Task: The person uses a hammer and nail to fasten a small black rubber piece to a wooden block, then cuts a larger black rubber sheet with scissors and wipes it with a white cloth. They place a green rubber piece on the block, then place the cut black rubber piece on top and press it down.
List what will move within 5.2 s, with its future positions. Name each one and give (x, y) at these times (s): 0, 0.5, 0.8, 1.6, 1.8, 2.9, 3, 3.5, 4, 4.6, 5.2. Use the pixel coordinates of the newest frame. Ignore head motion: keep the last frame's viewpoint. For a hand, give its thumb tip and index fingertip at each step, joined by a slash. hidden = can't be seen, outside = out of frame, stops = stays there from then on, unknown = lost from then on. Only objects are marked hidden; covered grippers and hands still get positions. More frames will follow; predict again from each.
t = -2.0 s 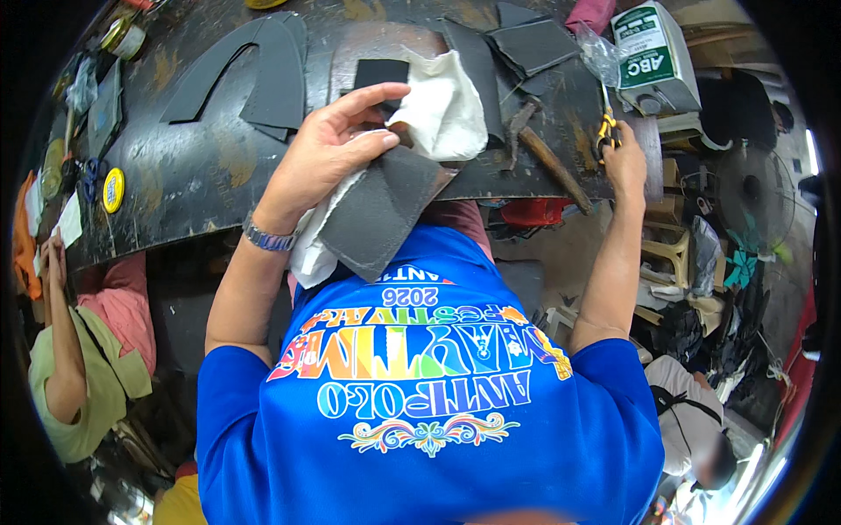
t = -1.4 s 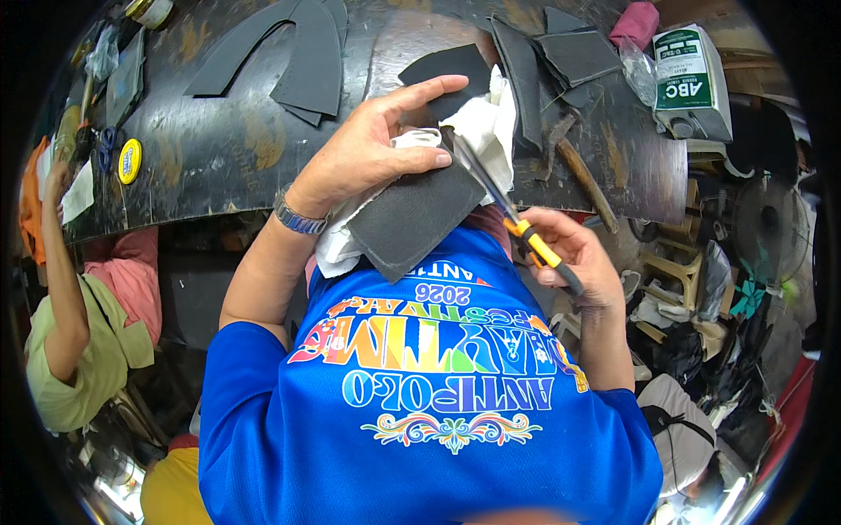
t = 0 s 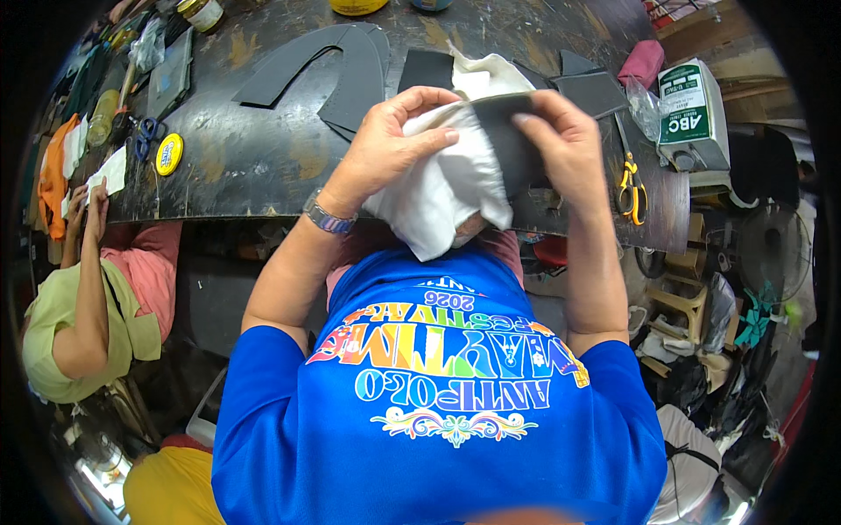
black panel with white cloth lining: (460, 168) (418, 146) (391, 133) (402, 156) (401, 154) (304, 107) (304, 107) (304, 107) hidden hidden hidden
black panel with white cloth lining: (476, 75) (476, 75) (476, 75) (433, 69) (421, 64) (472, 111) (395, 95) (331, 115) (315, 122) (321, 123) (314, 162)
left hand: (458, 137)/(457, 99) (375, 75)/(385, 79) (361, 64)/(363, 57) (397, 99)/(392, 86) (397, 98)/(392, 78) (447, 149)/(428, 42) (430, 115)/(418, 31) (311, 97)/(299, 58) (300, 87)/(278, 67) (295, 89)/(295, 82) (302, 100)/(307, 91)
right hand: (511, 119)/(503, 107) (496, 117)/(489, 94) (479, 125)/(491, 82) (449, 103)/(445, 87) (446, 78)/(442, 69) (495, 53)/(487, 57) (433, 73)/(429, 62) (364, 91)/(362, 55) (354, 80)/(349, 56) (353, 77)/(360, 52) (368, 132)/(368, 118)

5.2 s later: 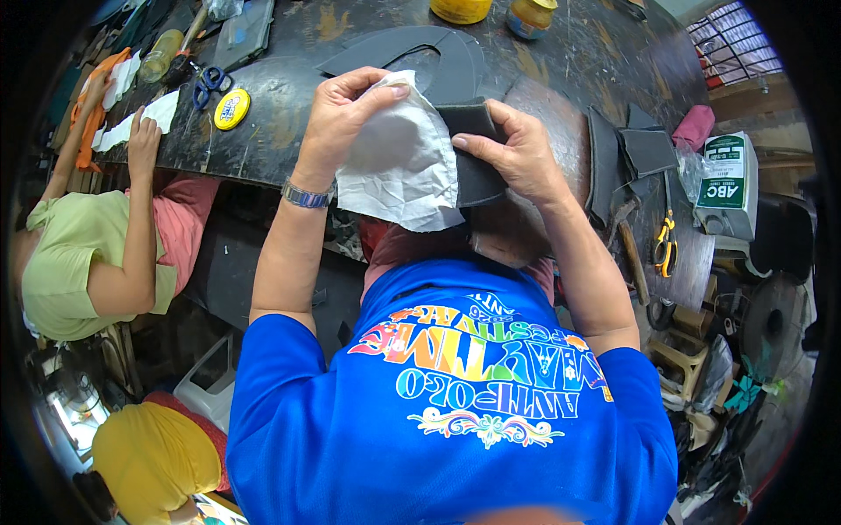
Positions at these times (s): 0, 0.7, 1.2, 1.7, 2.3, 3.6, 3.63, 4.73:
yellow-handled scissors: (668, 227) (668, 227) (668, 227) (668, 227) (663, 226) (647, 236) (650, 235) (653, 227)
black panel with white cloth lining: (414, 157) (410, 93) (406, 80) (402, 78) (395, 74) stops
flat black rubber piece: (602, 164) (602, 164) (602, 164) (602, 164) (602, 171) (602, 179) (598, 181) (550, 91)
black rubber piece with stitched edge: (648, 150) (648, 150) (648, 150) (648, 150) (648, 150) (649, 194) (651, 198) (612, 192)
left hand: (401, 91)/(406, 84) (403, 25)/(406, 23) (398, 12)/(399, 11) (417, 14)/(406, 1) (597, 134)/(575, 112) (610, 149)/(629, 125) (610, 149)/(627, 126) (619, 188)/(643, 165)
right hand: (457, 141)/(458, 127) (440, 128)/(479, 68) (442, 117)/(480, 75) (484, 152)/(504, 93) (656, 253)/(664, 251) (648, 270)/(615, 248) (651, 270)/(617, 248) (637, 257)/(622, 230)

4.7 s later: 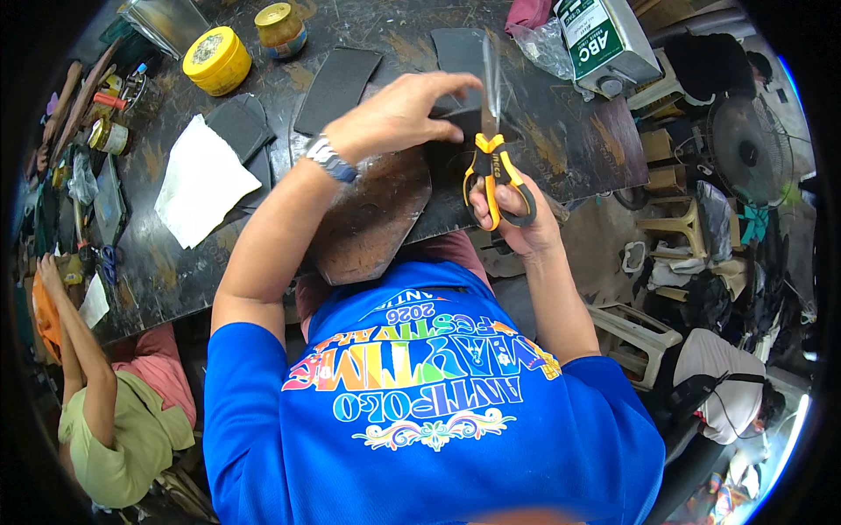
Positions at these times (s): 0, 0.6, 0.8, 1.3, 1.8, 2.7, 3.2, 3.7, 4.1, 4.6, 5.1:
yellow-handled scissors: (491, 147) (465, 72) (456, 67) (426, 76) (396, 191) (428, 130) (486, 57) (523, 74) stops
flat black rubber piece: (338, 89) (338, 89) (338, 89) (338, 89) (338, 89) (338, 89) (338, 89) (338, 89) (338, 89) (353, 55) (363, 56)
black rubber piece with stitched edge: (463, 129) (426, 153) (410, 115) (405, 129) (405, 129) (405, 129) (405, 129) (397, 131) (392, 42) (396, 13) (396, 13)
left hand: (450, 126)/(463, 84) (427, 135)/(423, 132) (335, 99)/(390, 112) (343, 135)/(333, 146) (311, 168)/(310, 166) (280, 292)/(279, 286) (242, 240)/(232, 227) (266, 161)/(248, 142) (266, 156)/(236, 138) (257, 160)/(238, 146) (251, 158)/(236, 146)
right hand: (499, 188)/(477, 165) (456, 127)/(457, 90) (442, 113)/(457, 89) (440, 118)/(447, 112) (427, 195)/(445, 208) (470, 155)/(479, 147) (482, 106)/(492, 69) (400, 135)/(395, 100) (389, 47)/(388, 17) (351, 102)/(341, 74) (457, 95)/(475, 65)

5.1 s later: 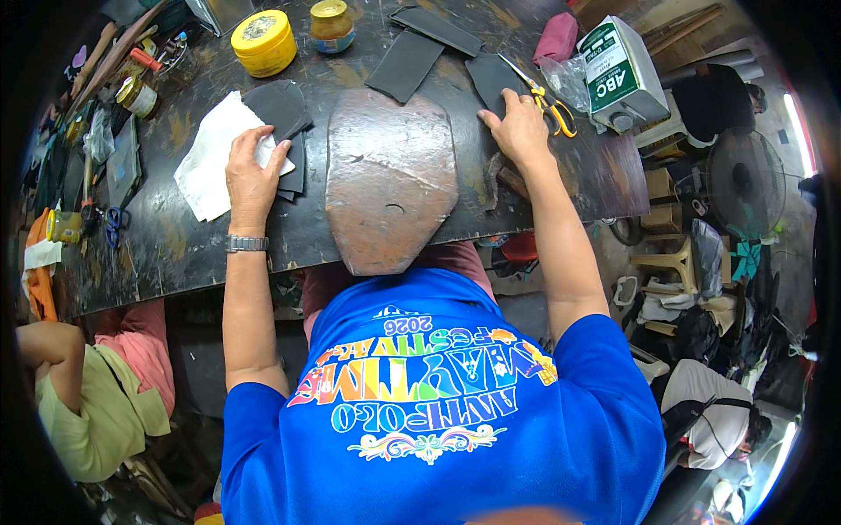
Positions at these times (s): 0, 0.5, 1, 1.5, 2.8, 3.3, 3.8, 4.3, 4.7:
teal piece with dark backing: hidden (502, 74) (409, 144) (373, 173) (369, 173) stops
teal piece with dark backing: (497, 84) (509, 68) (453, 135) (340, 235) hidden hidden hidden hidden hidden
green and white ABC glue can: (620, 75) (620, 75) (620, 75) (620, 75) (620, 75) (620, 75) (615, 82) (613, 85) (615, 100)
small round can cap: (622, 122) (622, 122) (622, 122) (622, 125) (613, 115) (631, 138) hidden hidden hidden
left hand: (283, 143)/(269, 129) (415, 207)/(385, 147) (401, 167)/(388, 131) (349, 168)/(348, 127) (423, 199)/(433, 175) stops
right hand: (484, 115)/(503, 89) (520, 102)/(524, 74) (442, 182)/(432, 145) (611, 119)/(631, 128) (598, 108)/(625, 120) (627, 132)/(637, 134) (632, 73)/(656, 69) (619, 73)/(662, 75) (625, 143)/(640, 136)

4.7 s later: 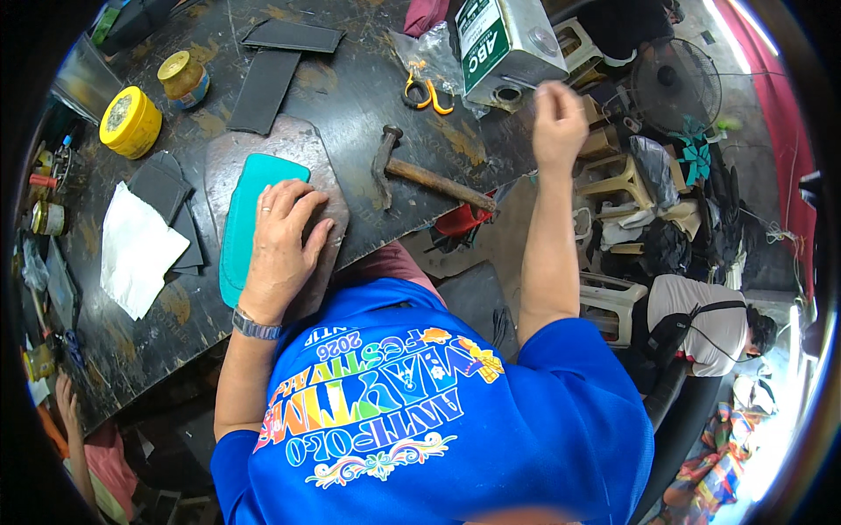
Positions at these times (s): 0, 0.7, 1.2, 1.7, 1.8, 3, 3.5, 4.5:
teal piece with dark backing: (252, 220) (251, 222) (255, 219) (263, 213) (264, 214) (320, 236) (347, 239) (281, 221)
teal piece with dark backing: hidden hidden hidden (263, 283) (270, 274) (269, 215) (280, 221) (158, 236)
left hand: (322, 224)/(320, 197) (325, 226)/(321, 197) (306, 225)/(299, 196) (267, 231)/(245, 192) (271, 231)/(250, 187) (260, 233)/(238, 201) (273, 251)/(243, 201) (288, 248)/(274, 197)
right hand: (526, 88)/(543, 75) (482, 100)/(487, 99) (503, 100)/(499, 99) (487, 112)/(545, 54) (399, 165)/(424, 92) (363, 193)/(371, 108) (387, 190)/(398, 101) (330, 192)/(312, 176)

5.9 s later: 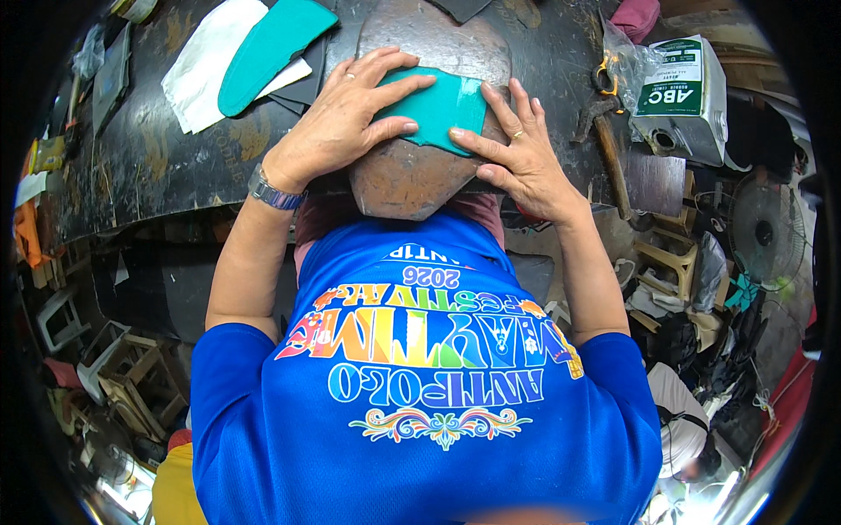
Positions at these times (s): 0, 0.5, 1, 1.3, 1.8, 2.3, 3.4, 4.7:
teal piece with dark backing: (423, 109) (426, 107) (418, 108) (417, 105) (420, 107) (416, 105) (427, 107) outside
left hand: (411, 126)/(432, 79) (411, 118)/(427, 76) (408, 119)/(411, 72) (409, 119)/(411, 72) (410, 120)/(411, 73) (409, 119)/(411, 72) (409, 119)/(410, 72) outside
right hand: (474, 181)/(452, 139) (474, 122)/(458, 82) (457, 152)/(441, 107) (458, 185)/(438, 139) (458, 112)/(452, 77) (452, 149)/(437, 109) (483, 164)/(475, 118) (579, 160)/(572, 131)

